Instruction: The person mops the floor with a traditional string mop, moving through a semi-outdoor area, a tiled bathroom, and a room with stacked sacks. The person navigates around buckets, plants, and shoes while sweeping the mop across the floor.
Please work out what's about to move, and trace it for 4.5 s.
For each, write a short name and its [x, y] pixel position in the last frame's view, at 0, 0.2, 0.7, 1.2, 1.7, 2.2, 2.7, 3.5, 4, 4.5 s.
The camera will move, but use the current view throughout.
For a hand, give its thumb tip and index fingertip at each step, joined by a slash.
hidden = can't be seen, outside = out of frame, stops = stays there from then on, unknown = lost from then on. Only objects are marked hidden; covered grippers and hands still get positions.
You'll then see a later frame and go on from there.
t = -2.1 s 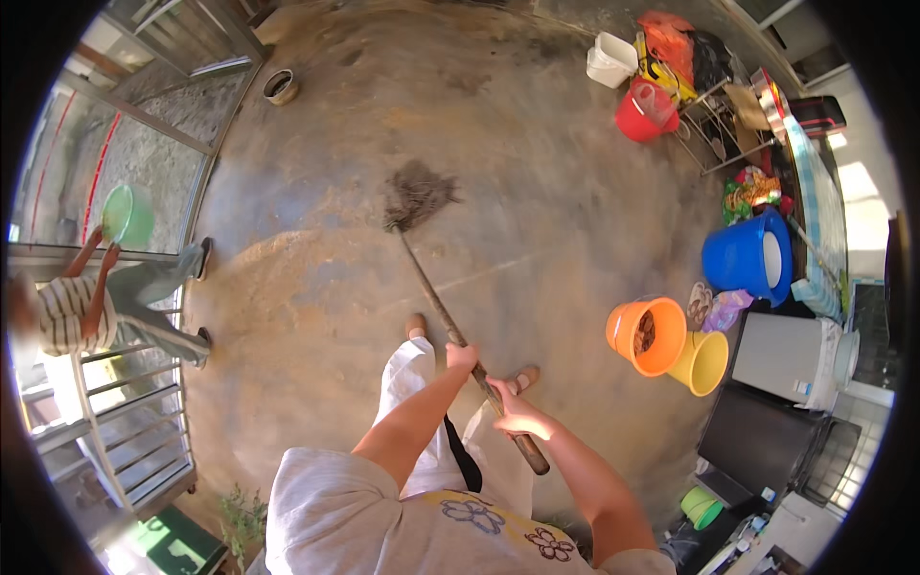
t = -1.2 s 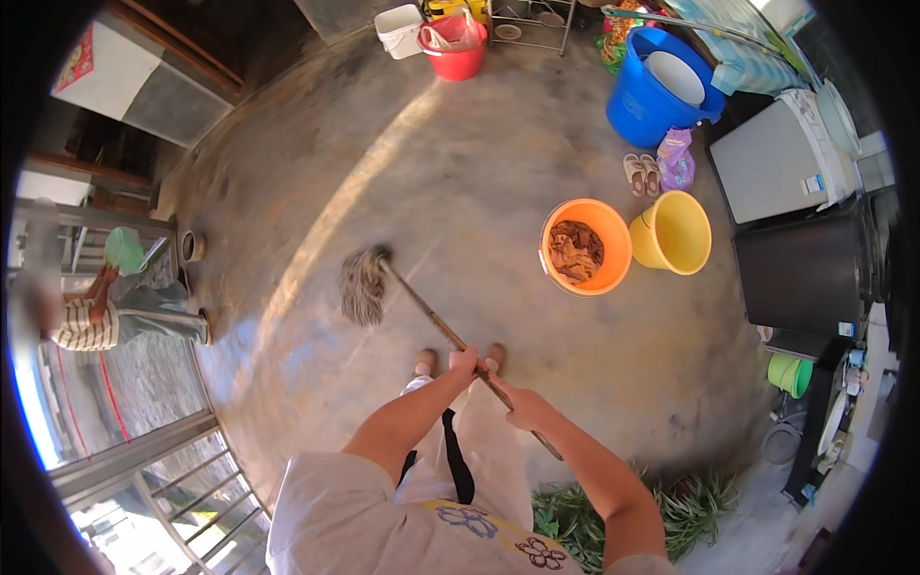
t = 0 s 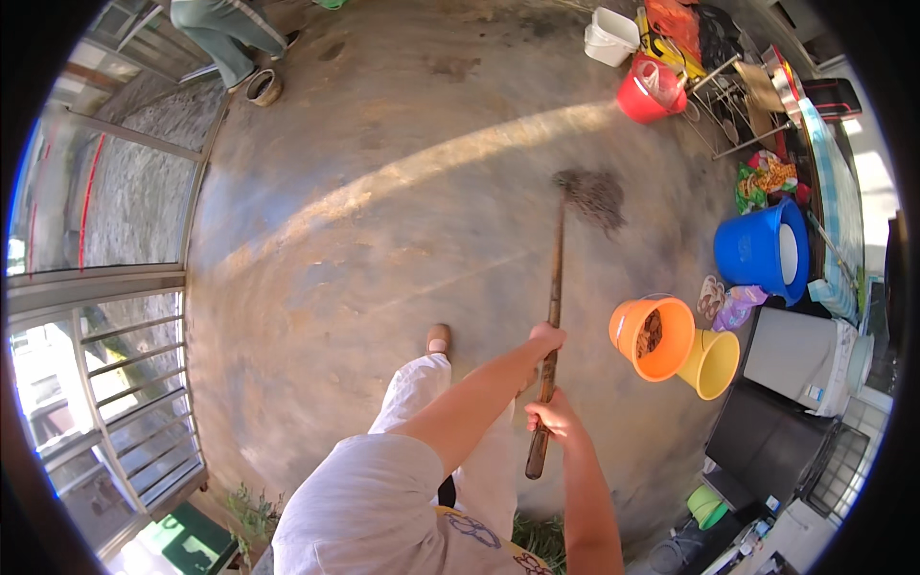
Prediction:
string mop with wooden handle: [556, 280] [448, 272] [348, 344] [443, 413] [565, 493] [650, 502] [649, 512] [553, 533] [574, 529] [630, 544]
left hand: [557, 339]/[555, 343] [480, 337]/[478, 343] [398, 369]/[397, 375] [459, 430]/[455, 430] [529, 526]/[524, 525] [616, 519]/[612, 516] [617, 524]/[613, 515] [535, 537]/[530, 535] [558, 525]/[554, 525] [586, 563]/[580, 564]
right hand: [525, 407]/[536, 399] [469, 419]/[475, 404] [423, 439]/[429, 438] [466, 509]/[469, 512] outside [598, 555]/[597, 556] [598, 555]/[598, 556] outside outside outside

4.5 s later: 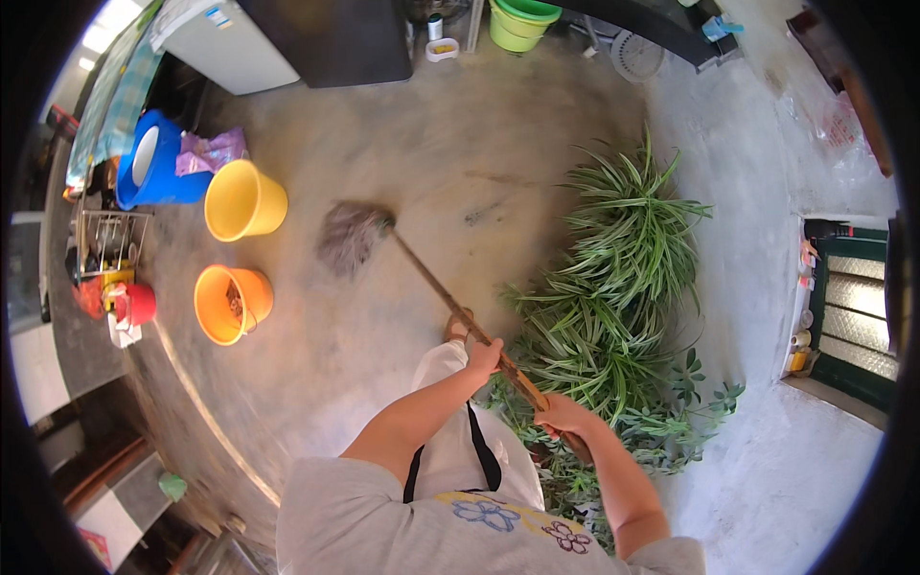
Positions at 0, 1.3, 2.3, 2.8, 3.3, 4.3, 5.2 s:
string mop with wooden handle: [436, 283] [458, 377] [323, 539] [364, 573] [357, 543] [463, 467] outside
left hand: [498, 339]/[498, 351] [501, 399]/[498, 401] [344, 519]/[355, 517] [376, 551]/[381, 551] [386, 521]/[398, 521] [503, 480]/[497, 488] [388, 556]/[393, 557]
right hand: [535, 420]/[541, 417] [509, 487]/[515, 489] [366, 564]/[364, 563] outside [416, 559]/[415, 556] [493, 546]/[498, 545] outside

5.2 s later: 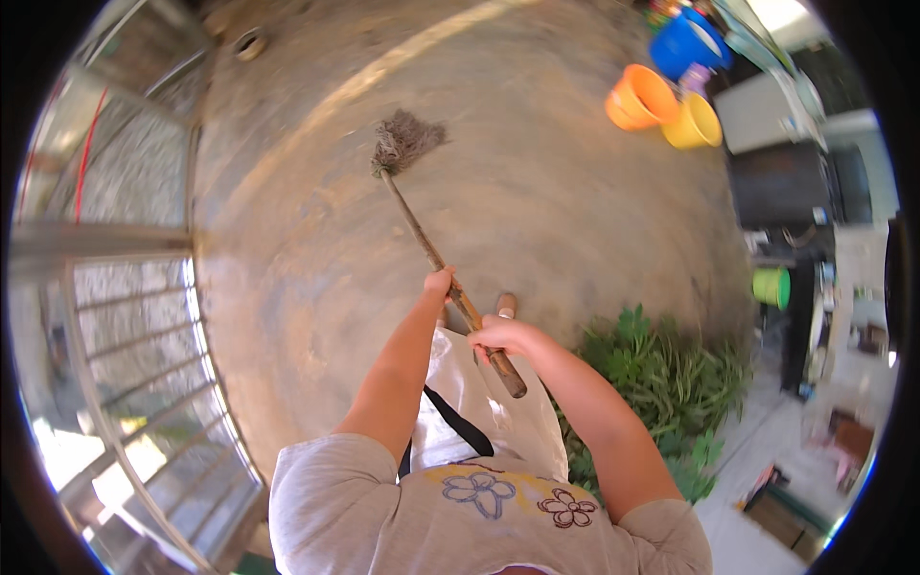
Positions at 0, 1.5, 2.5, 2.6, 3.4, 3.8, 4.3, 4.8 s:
string mop with wooden handle: [418, 231] [533, 174] [505, 232] [492, 256] [362, 331] [301, 363] [247, 416] [289, 490]
left hand: [453, 269]/[454, 278] [562, 224]/[547, 230] [450, 276]/[445, 270] [428, 293]/[425, 285] [321, 303]/[324, 296] [270, 320]/[274, 314] [221, 366]/[230, 362] [283, 454]/[292, 452]
right hand: [472, 344]/[479, 348] [588, 277]/[592, 279] [400, 307]/[399, 309] [366, 315]/[367, 318] [262, 270]/[259, 272] [211, 291]/[212, 290] [179, 345]/[180, 342] [263, 454]/[264, 450]

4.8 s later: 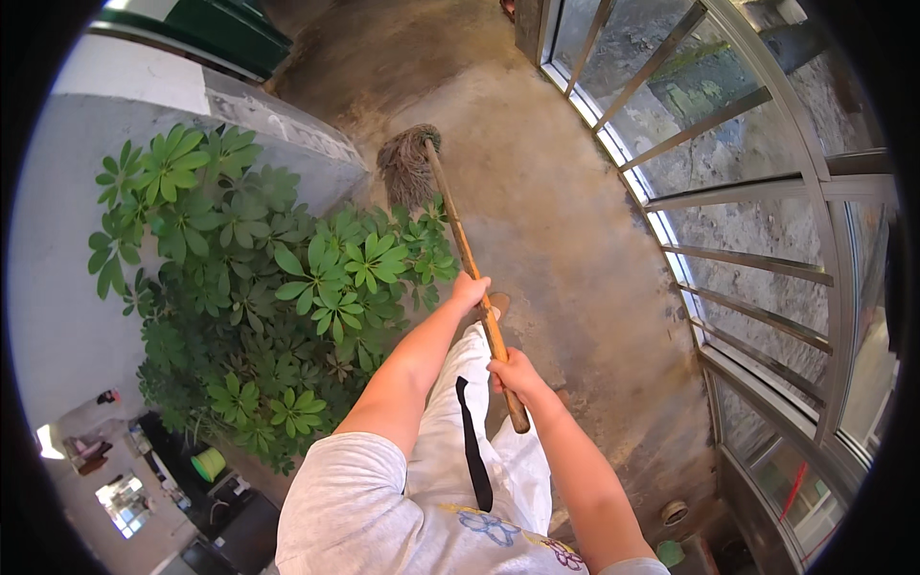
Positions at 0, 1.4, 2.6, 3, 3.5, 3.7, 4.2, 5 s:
string mop with wooden handle: [456, 227] [599, 501] [547, 384] [496, 380] [481, 504] [465, 525] [460, 529] [548, 429]
left hand: [487, 281]/[476, 281] [555, 507]/[559, 491] [501, 416]/[496, 411] [469, 396]/[463, 393] [432, 503]/[425, 495] [420, 517]/[416, 507] [422, 508]/[429, 497] [506, 430]/[503, 424]
right hand: [488, 366]/[492, 361] [515, 537]/[516, 532] [435, 478]/[440, 479] [420, 465]/[423, 465] [380, 538]/[383, 535] [371, 536]/[372, 533] [390, 519]/[393, 517] [441, 461]/[443, 464]

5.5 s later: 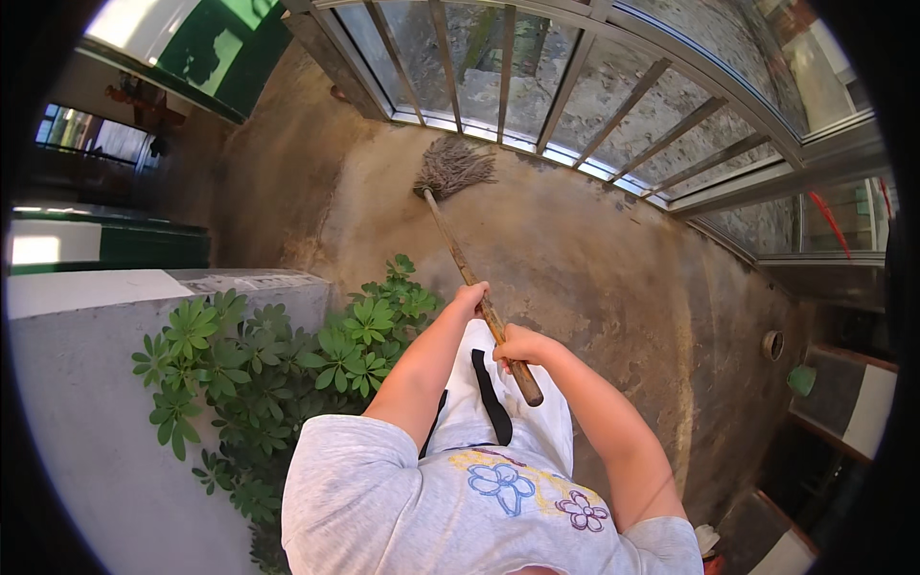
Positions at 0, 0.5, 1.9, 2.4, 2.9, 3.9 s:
string mop with wooden handle: [456, 252] [387, 199] [243, 69] [250, 24] outside outside
left hand: [489, 290]/[486, 293] [456, 227]/[456, 233] [257, 84]/[254, 91] [247, 44]/[248, 48] [260, 5]/[260, 8] outside
right hand: [493, 358]/[499, 352] [477, 269]/[481, 262] [235, 91]/[236, 91] [230, 49]/[230, 50] [246, 5]/[246, 6] outside

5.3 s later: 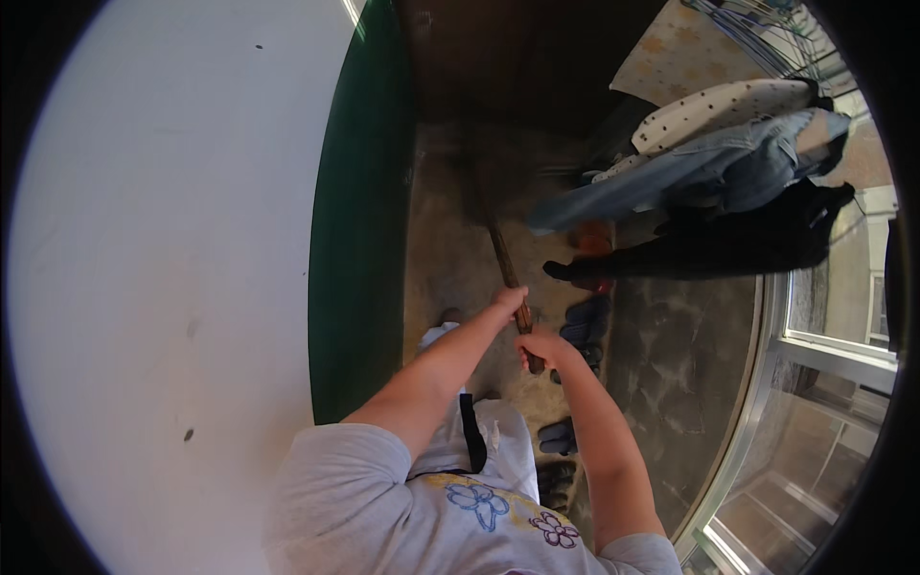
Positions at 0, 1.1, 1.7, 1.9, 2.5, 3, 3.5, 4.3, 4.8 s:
string mop with wooden handle: [503, 259] [452, 379] [426, 480] [418, 516] [415, 550] outside outside outside outside
left hand: [526, 291]/[522, 296] [486, 395]/[483, 402] [447, 536]/[443, 532] [432, 561]/[430, 559] outside outside outside outside outside
right hand: [515, 345]/[520, 345] [488, 466]/[492, 459] [449, 505]/[435, 498] [439, 529]/[428, 523] [427, 533]/[417, 529] outside outside outside outside

